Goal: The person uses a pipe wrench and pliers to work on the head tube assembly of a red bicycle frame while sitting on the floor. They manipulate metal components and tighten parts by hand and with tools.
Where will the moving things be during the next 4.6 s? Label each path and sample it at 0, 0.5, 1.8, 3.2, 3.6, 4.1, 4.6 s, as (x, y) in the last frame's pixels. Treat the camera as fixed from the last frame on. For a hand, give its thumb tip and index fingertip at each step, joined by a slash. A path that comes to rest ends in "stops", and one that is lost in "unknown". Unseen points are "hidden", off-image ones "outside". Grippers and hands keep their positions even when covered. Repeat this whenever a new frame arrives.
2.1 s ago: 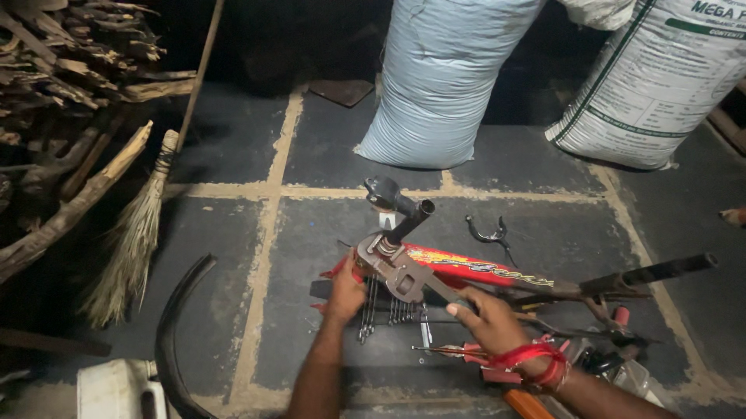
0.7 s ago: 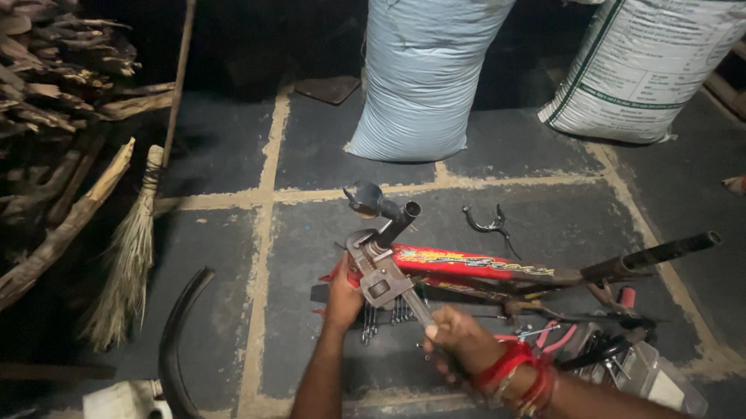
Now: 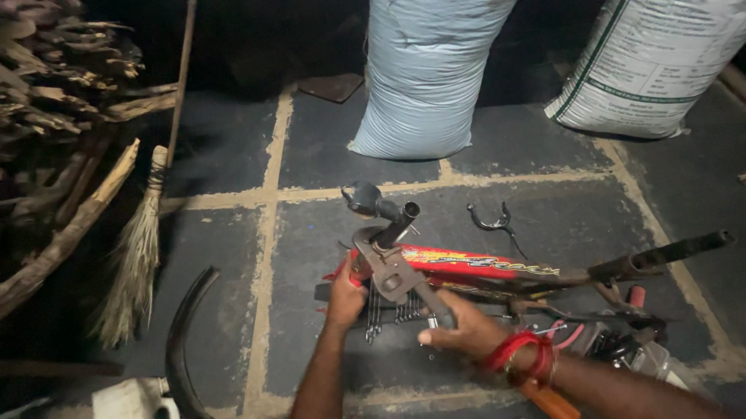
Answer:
pipe wrench: (410, 285) (406, 229) (429, 252) (413, 289) (413, 287) (431, 238) (439, 257)
left hand: (361, 288)/(349, 249) (361, 288)/(348, 249) (397, 284)/(394, 252) (391, 267)/(375, 247) (391, 269)/(373, 248) (395, 270)/(378, 250) (382, 267)/(367, 245)
right hand: (429, 329)/(429, 310) (419, 182)/(410, 179) (442, 245)/(436, 224) (424, 310)/(424, 312) (420, 303)/(422, 300) (446, 246)/(431, 224) (452, 258)/(450, 243)

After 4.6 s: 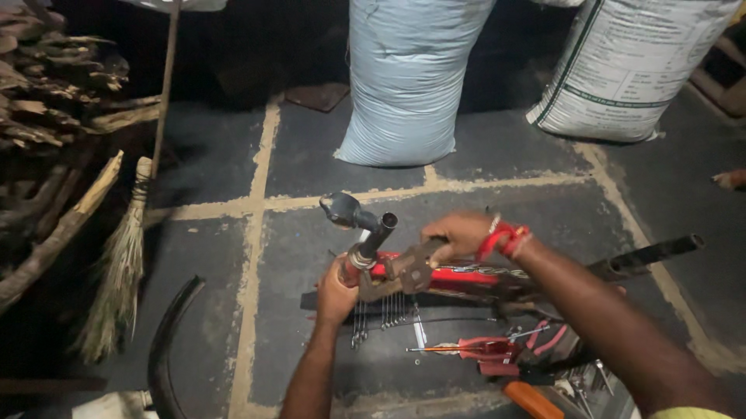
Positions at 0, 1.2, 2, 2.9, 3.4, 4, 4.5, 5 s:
pipe wrench: (420, 263) (356, 295) (390, 280) (405, 281) (404, 313) (364, 320) (342, 302) (376, 301)
left hand: (365, 273)/(351, 252) (362, 278)/(359, 268) (366, 267)/(343, 247) (346, 302)/(347, 265) (347, 292)/(342, 265) (362, 280)/(355, 261) (351, 285)/(350, 272) (360, 286)/(349, 263)
right hand: (432, 264)/(430, 248) (358, 317)/(351, 316) (384, 306)/(382, 298) (411, 292)/(402, 282) (415, 319)/(406, 304) (367, 335)/(361, 335) (346, 320)/(338, 326) (387, 314)/(384, 319)

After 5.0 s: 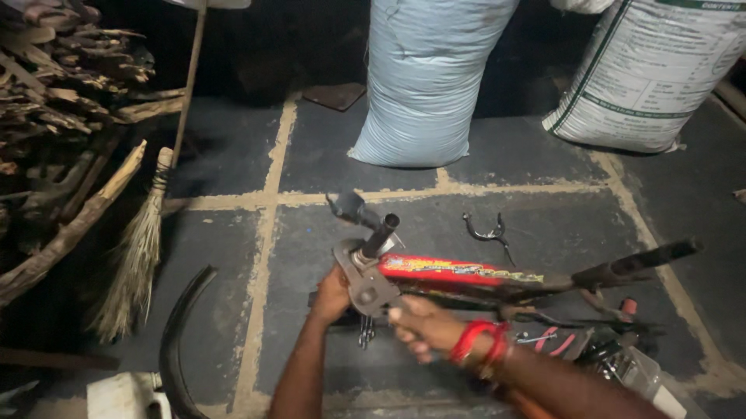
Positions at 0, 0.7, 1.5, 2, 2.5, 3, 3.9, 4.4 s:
pipe wrench: (382, 298) (415, 269) (365, 309) (346, 295) (347, 284) (391, 296) (408, 298) (361, 318)
left hand: (366, 283)/(356, 260) (362, 282)/(343, 252) (366, 284)/(358, 262) (367, 303)/(358, 277) (370, 290)/(360, 264) (365, 289)/(351, 257) (357, 275)/(348, 255) (366, 280)/(360, 261)
right hand: (392, 311)/(389, 316) (424, 277)/(421, 267) (365, 330)/(362, 324) (343, 316)/(340, 318) (345, 299)/(338, 301) (394, 322)/(400, 317) (418, 310)/(416, 294) (368, 336)/(361, 337)

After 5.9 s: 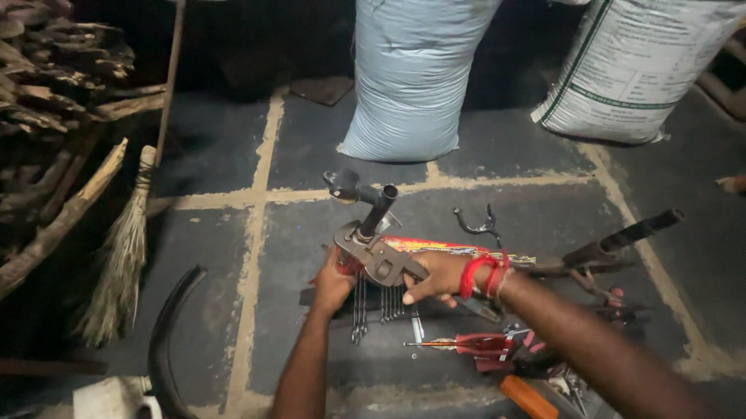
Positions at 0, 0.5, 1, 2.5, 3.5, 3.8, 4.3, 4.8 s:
pipe wrench: (396, 267) (351, 295) (353, 281) (403, 244) (420, 311) (391, 299) (357, 291) (354, 292)
red bicycle frame: (455, 253) (458, 252) (458, 254) (462, 270) (463, 261) (462, 264) (467, 262) (460, 260)
left hand: (354, 275)/(344, 241) (374, 267)/(357, 240) (372, 304)/(357, 275) (362, 285)/(350, 251) (367, 275)/(350, 252) (373, 276)/(360, 252) (361, 278)/(364, 266) (343, 270)/(367, 273)
right hand: (407, 301)/(416, 291) (350, 314)/(343, 317) (344, 298)/(341, 298) (420, 211)/(410, 205) (429, 326)/(426, 319) (399, 321)/(401, 325) (353, 311)/(350, 313) (355, 315)/(352, 312)

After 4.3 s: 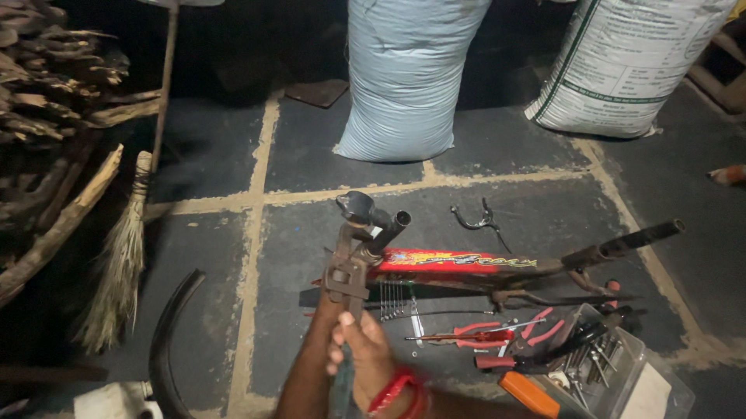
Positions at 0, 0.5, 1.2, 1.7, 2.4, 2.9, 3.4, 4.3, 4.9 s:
pipe wrench: (349, 296) (345, 297) (402, 292) (362, 214) (445, 271) (423, 293) (410, 278) (337, 211) (326, 222)
left hand: (353, 282)/(356, 270) (334, 275)/(358, 277) (365, 285)/(360, 254) (357, 285)/(352, 261) (351, 290)/(342, 259) (355, 287)/(346, 255) (353, 288)/(351, 262) (355, 291)/(340, 254) (359, 291)/(344, 257)
right hand: (344, 316)/(342, 318) (347, 320)/(344, 317) (413, 308)/(411, 309) (358, 201)/(350, 197) (474, 246)/(465, 237) (438, 300)/(439, 280) (420, 289)/(426, 272) (340, 215)/(314, 200) (286, 208)/(283, 171)

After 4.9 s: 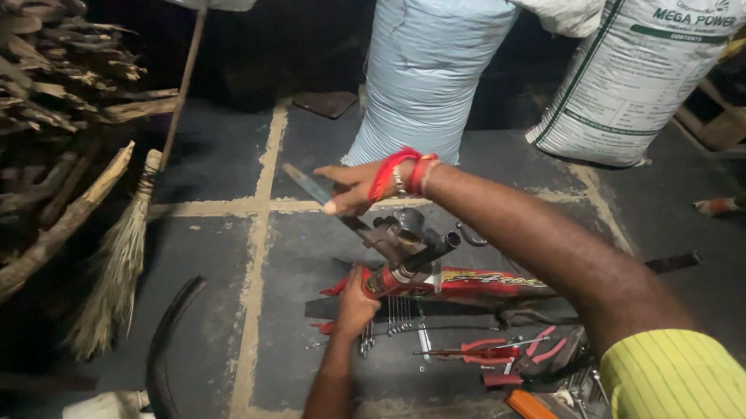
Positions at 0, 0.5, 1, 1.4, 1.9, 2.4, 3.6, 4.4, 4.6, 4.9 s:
pipe wrench: (361, 228) (371, 250) (421, 305) (433, 297) (431, 294) (435, 291) (374, 230) (412, 303) (435, 298) (442, 285)
left hand: (375, 300)/(361, 264) (377, 293)/(365, 269) (374, 295)/(358, 258) (371, 297)/(355, 259) (388, 291)/(361, 247) (370, 288)/(368, 264) (374, 297)/(367, 260) (383, 294)/(369, 261) (374, 296)/(368, 258) (372, 299)/(368, 259)
right hand: (329, 213)/(318, 176) (288, 290)/(278, 280) (483, 400)/(470, 395) (508, 382)/(488, 357) (465, 344)/(462, 301) (485, 337)/(469, 287) (313, 219)/(282, 191) outside (505, 399)/(506, 393) (516, 344)/(517, 336)

